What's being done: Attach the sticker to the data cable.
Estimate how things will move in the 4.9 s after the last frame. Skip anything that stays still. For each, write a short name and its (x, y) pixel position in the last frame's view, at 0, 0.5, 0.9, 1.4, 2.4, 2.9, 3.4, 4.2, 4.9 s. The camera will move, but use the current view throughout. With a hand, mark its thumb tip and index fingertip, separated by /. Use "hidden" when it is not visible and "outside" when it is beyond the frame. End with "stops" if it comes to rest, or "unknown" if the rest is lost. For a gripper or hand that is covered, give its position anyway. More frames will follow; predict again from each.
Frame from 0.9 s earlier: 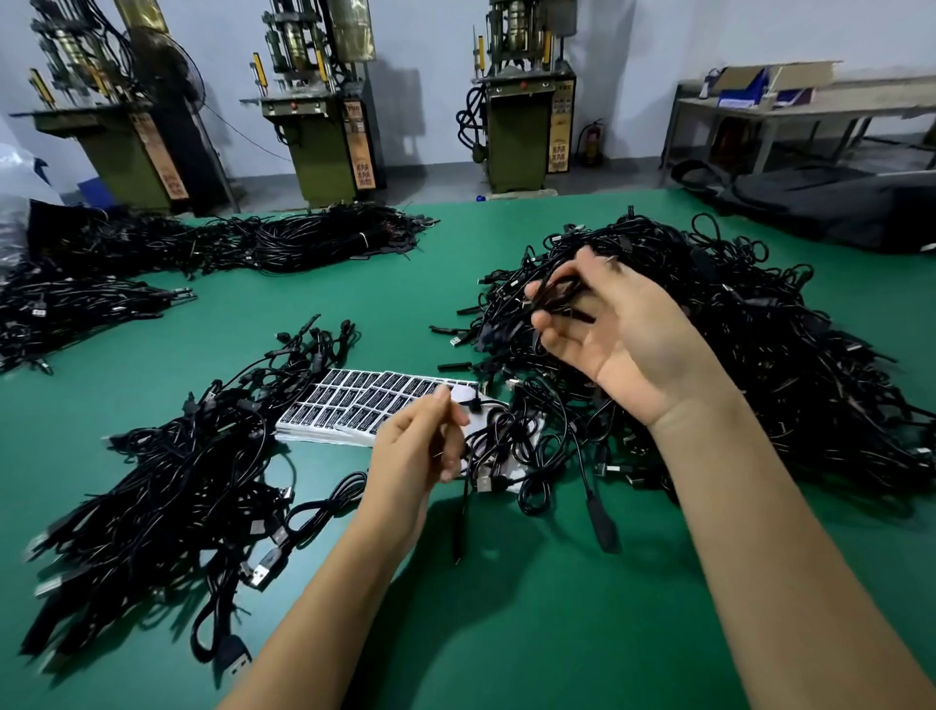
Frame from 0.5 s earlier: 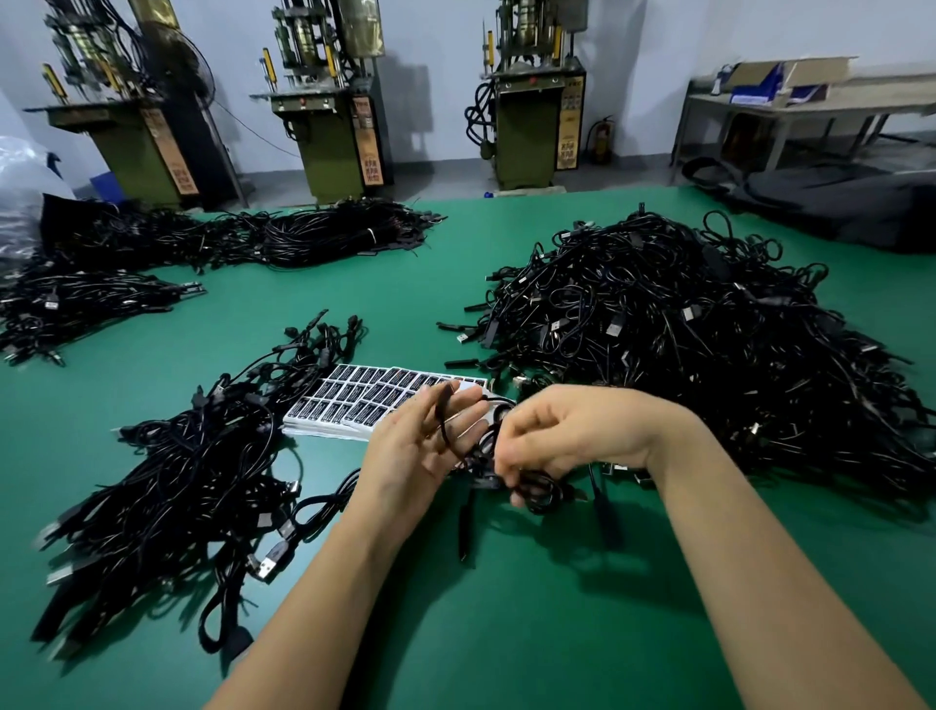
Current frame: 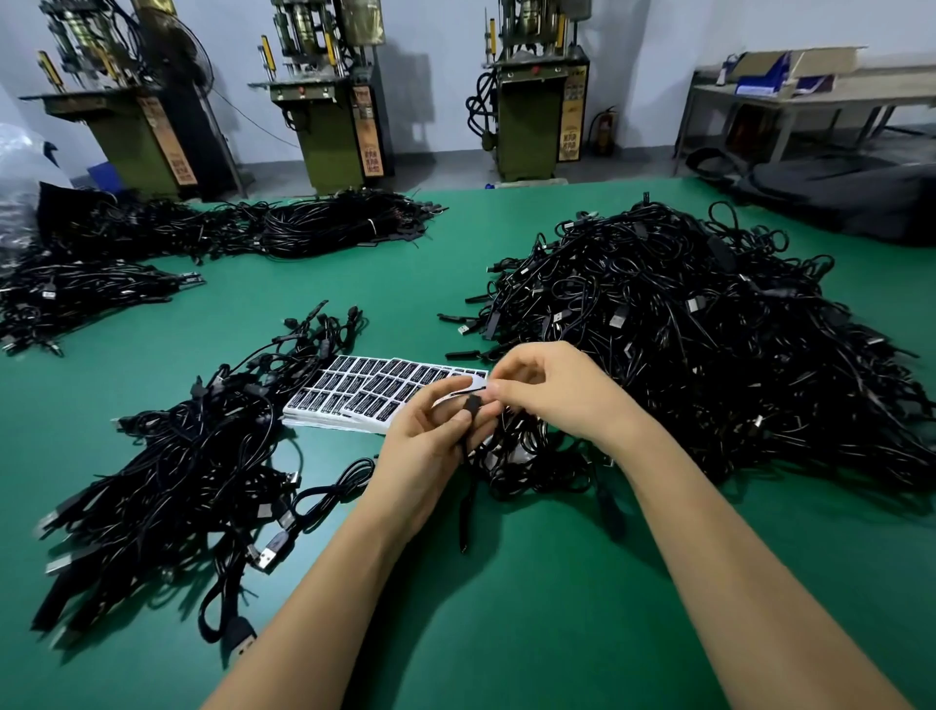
black coiled data cable: (494, 447) (499, 446) (500, 441) (438, 440) (449, 435) (455, 447) (457, 442) (485, 451) (484, 455)
small black sticker: hidden hidden hidden hidden hidden hidden (486, 352) (488, 401) (487, 405)
left hand: (468, 415)/(475, 387) (480, 411)/(480, 402) (484, 412)/(495, 411) (399, 405)/(407, 417) (423, 422)/(416, 438) (422, 423)/(416, 436) (424, 398)/(430, 406) (475, 422)/(487, 408) (479, 415)/(497, 414)
right hand: (485, 384)/(488, 385) (492, 396)/(479, 386) (503, 382)/(490, 377) (454, 356)/(441, 357) (445, 369)/(440, 370) (433, 372)/(430, 371) (498, 344)/(502, 334) (504, 390)/(517, 383) (497, 396)/(505, 389)

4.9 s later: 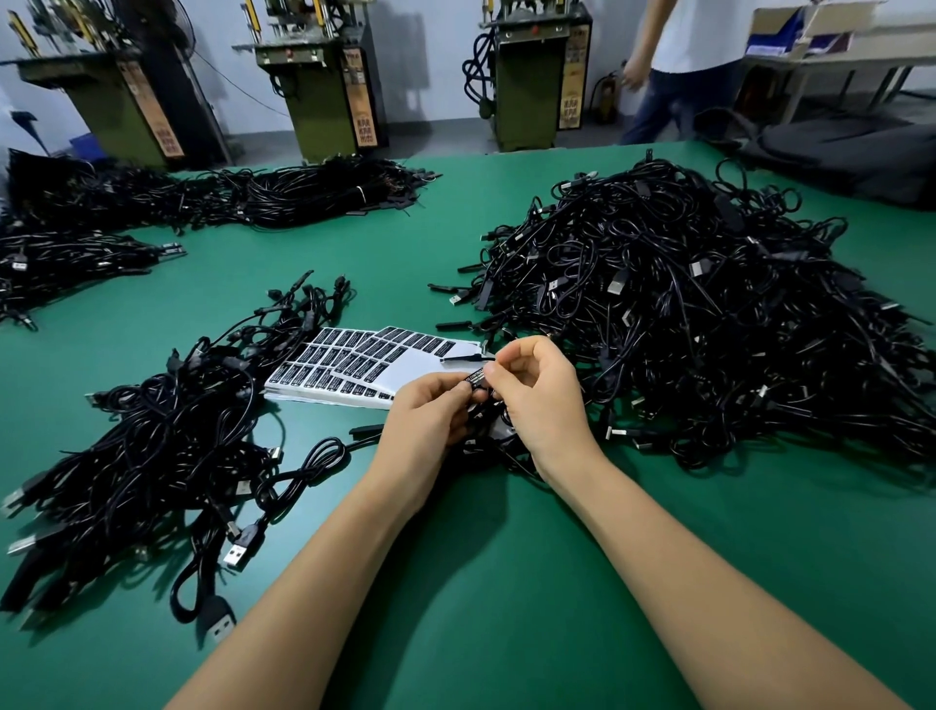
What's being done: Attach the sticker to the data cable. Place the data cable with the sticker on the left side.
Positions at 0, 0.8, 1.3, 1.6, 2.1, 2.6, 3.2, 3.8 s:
black coiled data cable: (474, 429) (475, 430) (474, 432) (473, 431) (475, 433) (478, 431) (479, 432) (362, 379)
small black sticker: (477, 376) (478, 379) (475, 382) (473, 381) (475, 383) (482, 377) (481, 385) (357, 261)
left hand: (469, 387)/(487, 386) (474, 391)/(489, 386) (472, 392)/(489, 396) (469, 392)/(488, 397) (470, 396)/(486, 401) (469, 392)/(487, 397) (473, 390)/(490, 387) (322, 279)/(334, 276)
right hand: (488, 367)/(496, 360) (491, 369)/(497, 363) (489, 371)/(494, 367) (488, 371)/(491, 367) (490, 372)/(498, 372) (464, 373)/(479, 371) (488, 372)/(487, 372) (540, 348)/(521, 341)

